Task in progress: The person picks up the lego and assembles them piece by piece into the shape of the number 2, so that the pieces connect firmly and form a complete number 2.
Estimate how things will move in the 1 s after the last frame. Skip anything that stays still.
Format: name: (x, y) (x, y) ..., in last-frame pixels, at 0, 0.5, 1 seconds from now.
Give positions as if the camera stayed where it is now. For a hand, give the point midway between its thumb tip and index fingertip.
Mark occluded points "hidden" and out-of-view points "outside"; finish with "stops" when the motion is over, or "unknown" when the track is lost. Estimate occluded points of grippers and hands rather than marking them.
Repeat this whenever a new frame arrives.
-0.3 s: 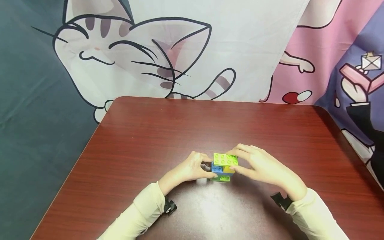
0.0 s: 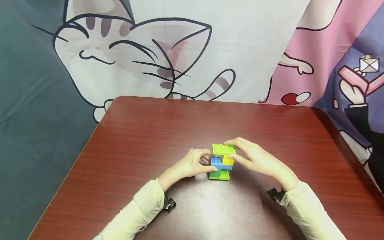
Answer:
right hand: (226, 152) (225, 142) (224, 145)

